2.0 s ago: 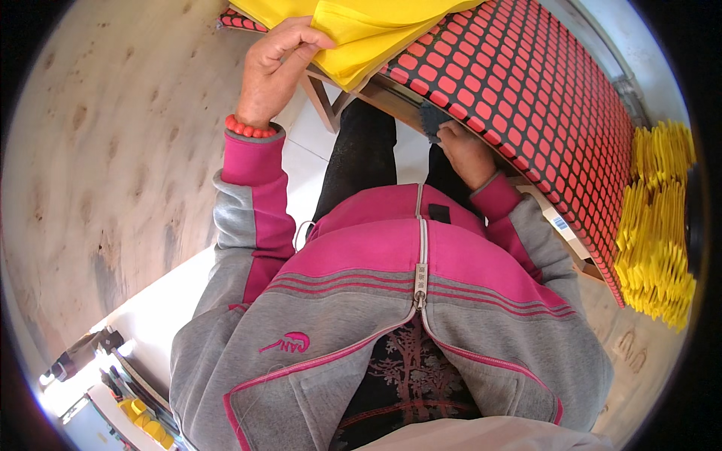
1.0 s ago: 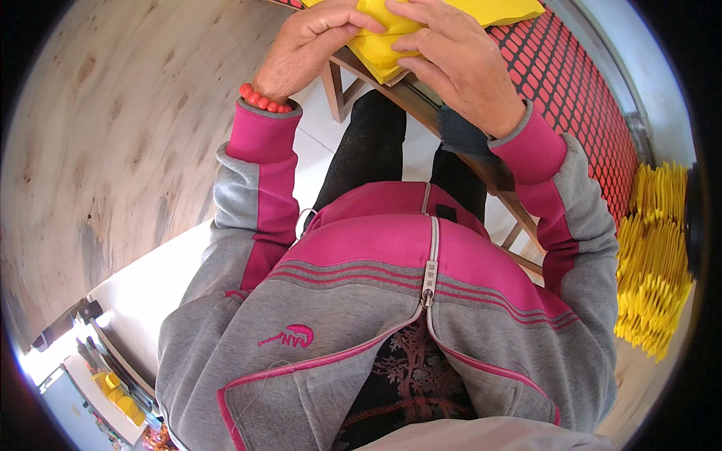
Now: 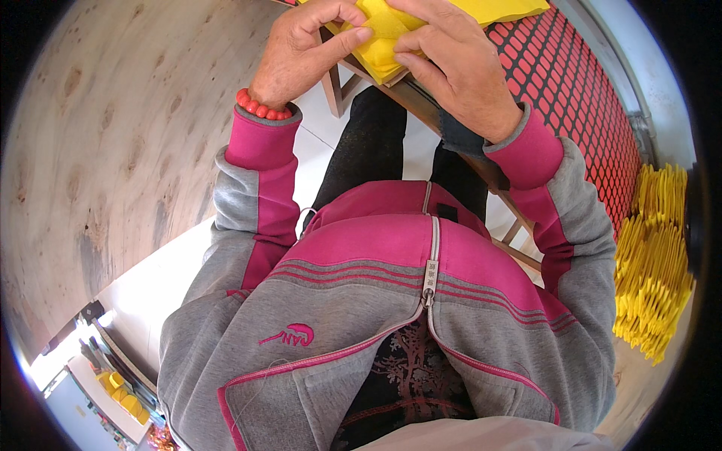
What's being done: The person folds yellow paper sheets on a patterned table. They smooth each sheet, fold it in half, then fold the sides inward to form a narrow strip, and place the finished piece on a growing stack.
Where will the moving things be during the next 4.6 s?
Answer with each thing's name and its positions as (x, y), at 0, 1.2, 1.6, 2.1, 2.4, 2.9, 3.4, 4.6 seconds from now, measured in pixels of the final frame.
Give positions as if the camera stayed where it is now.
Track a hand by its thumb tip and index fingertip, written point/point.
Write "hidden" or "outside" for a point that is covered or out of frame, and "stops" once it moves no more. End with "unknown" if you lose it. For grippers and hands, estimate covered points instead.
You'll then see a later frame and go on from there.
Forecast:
bunch of yellow paper sheets: (386, 16) (385, 16) (382, 15) (383, 15) (380, 11) (389, 5) outside outside
left hand: (365, 36)/(356, 33) (355, 33)/(355, 29) (354, 38)/(354, 30) (361, 37)/(356, 31) (353, 33)/(355, 31) (357, 30)/(355, 25) (355, 23)/(348, 16) outside
right hand: (402, 56)/(409, 43) (402, 51)/(415, 40) (401, 50)/(416, 42) (401, 51)/(414, 42) (400, 50)/(412, 38) (412, 47)/(428, 25) (407, 47)/(425, 5) (470, 11)/(437, 23)

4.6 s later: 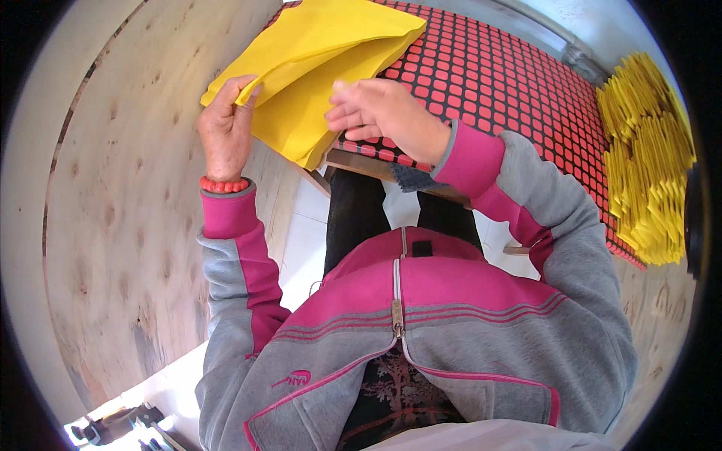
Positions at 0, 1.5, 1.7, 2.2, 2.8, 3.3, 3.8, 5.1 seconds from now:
bunch of yellow paper sheets: (316, 41) (491, 116) (493, 118) (496, 124) (496, 122) (502, 120) (509, 119) (520, 118)
left hand: (253, 91)/(253, 82) (491, 90)/(485, 61) (497, 98)/(487, 61) (499, 107)/(489, 66) (498, 106)/(488, 63) (502, 110)/(495, 68) stops
right hand: (337, 89)/(333, 106) (540, 69)/(535, 70) (540, 64)/(539, 70) (543, 62)/(546, 75) (531, 64)/(540, 60) (537, 78)/(543, 76) (559, 87)/(557, 91) (581, 116)/(576, 124)

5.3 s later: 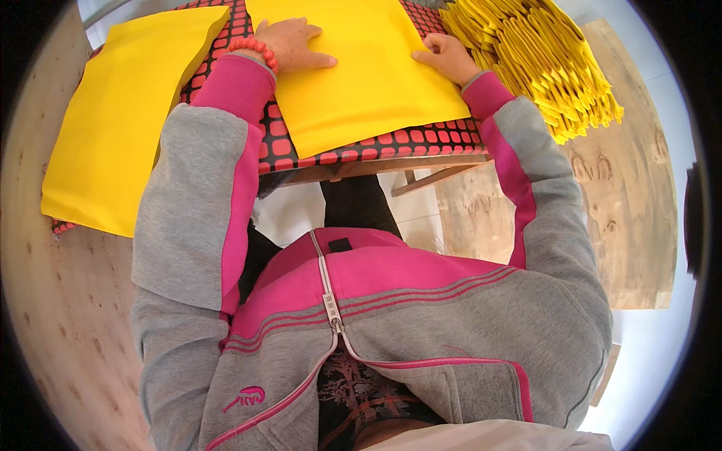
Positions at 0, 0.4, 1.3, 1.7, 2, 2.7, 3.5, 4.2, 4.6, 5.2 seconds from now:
bunch of yellow paper sheets: (355, 68) (356, 67) (356, 68) (353, 70) (354, 70) (357, 65) (363, 36) (355, 75) (374, 90) (367, 79)
left hand: (331, 64)/(314, 31) (326, 65)/(309, 34) (322, 60)/(303, 33) (317, 55)/(299, 31) (314, 53)/(298, 32) (317, 44)/(298, 25) (307, 35)/(292, 9) (385, 102)/(384, 85) (349, 119)/(349, 117) (259, 139)/(278, 120)
right hand: (415, 52)/(418, 52) (409, 40)/(411, 45) (405, 3)/(402, 17) (407, 12)/(402, 21) (403, 14)/(401, 24) (395, 17)/(392, 21) (406, 21)/(403, 25) (424, 79)/(413, 72) (414, 189)/(409, 166) (459, 135)/(450, 120)

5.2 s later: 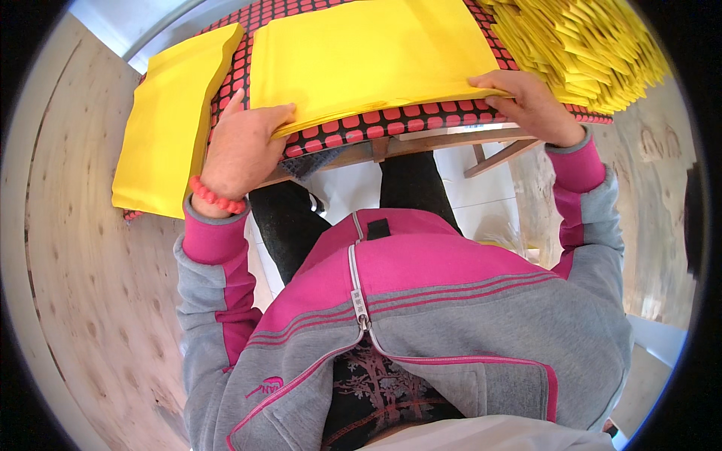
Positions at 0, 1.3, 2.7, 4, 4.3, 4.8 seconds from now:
bunch of yellow paper sheets: (367, 59) (371, 49) (358, 55) (372, 46) (371, 49) (377, 46)
left hand: (278, 131)/(293, 112) (258, 78)/(255, 76) (255, 81)/(239, 71) (377, 111)/(358, 66) (358, 112)/(341, 68) (314, 104)/(304, 66)
right hand: (491, 102)/(476, 86) (485, 47)/(479, 40) (474, 48)/(476, 29) (379, 90)/(383, 63) (380, 110)/(402, 65) (495, 60)/(494, 49)

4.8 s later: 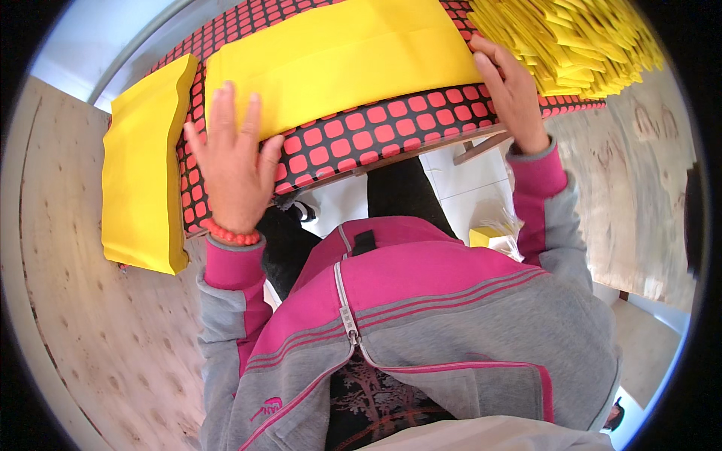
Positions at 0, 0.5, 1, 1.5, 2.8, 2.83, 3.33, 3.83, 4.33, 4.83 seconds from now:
bunch of yellow paper sheets: (338, 62) (337, 61) (340, 62) (334, 64) (350, 69) (351, 69) (345, 66) (332, 67) (326, 70) (325, 69)
left hand: (279, 137)/(261, 99) (326, 134)/(331, 104) (324, 129)/(334, 100) (337, 122)/(352, 92) (380, 142)/(374, 88) (380, 143)/(374, 88) (372, 140)/(365, 87) (417, 137)/(399, 80) (270, 146)/(228, 114) (344, 134)/(315, 85)
right hand: (475, 59)/(474, 44) (442, 18)/(445, 17) (432, 26)/(433, 15) (420, 23)/(433, 22) (433, 48)/(443, 31) (431, 50)/(442, 30) (389, 142)/(409, 85) (448, 126)/(473, 80) (452, 126)/(474, 78) (366, 139)/(369, 87)

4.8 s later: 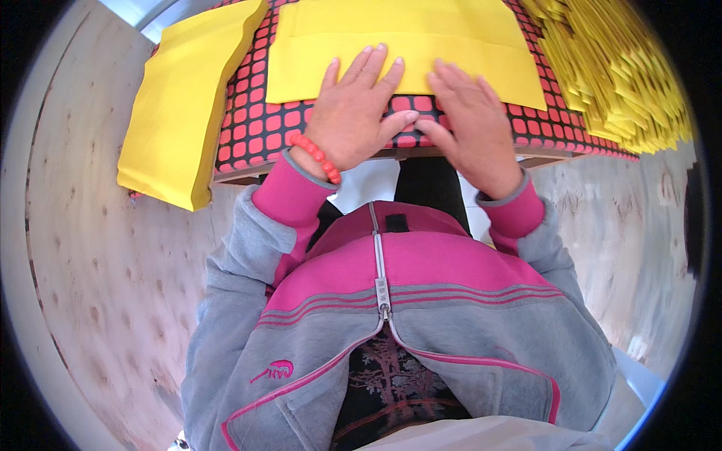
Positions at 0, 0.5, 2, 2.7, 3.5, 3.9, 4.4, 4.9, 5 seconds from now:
bunch of yellow paper sheets: (404, 47) (407, 46) (387, 138) (398, 89) (382, 94) (373, 77) (374, 70) (370, 71) (368, 73)
left hand: (406, 113)/(389, 60) (323, 90)/(319, 70) (338, 175)/(359, 146) (330, 58)/(343, 32) (264, 159)/(277, 131) (264, 147)/(266, 137) (244, 114)/(243, 120) (251, 114)/(222, 95) (252, 119)/(220, 98)
right hand: (425, 124)/(441, 77) (509, 111)/(531, 79) (489, 131)/(494, 85) (365, 152)/(349, 130) (438, 128)/(429, 111) (518, 93)/(507, 80) (504, 60)/(494, 48) (497, 54)/(498, 47) (498, 55)/(498, 42)

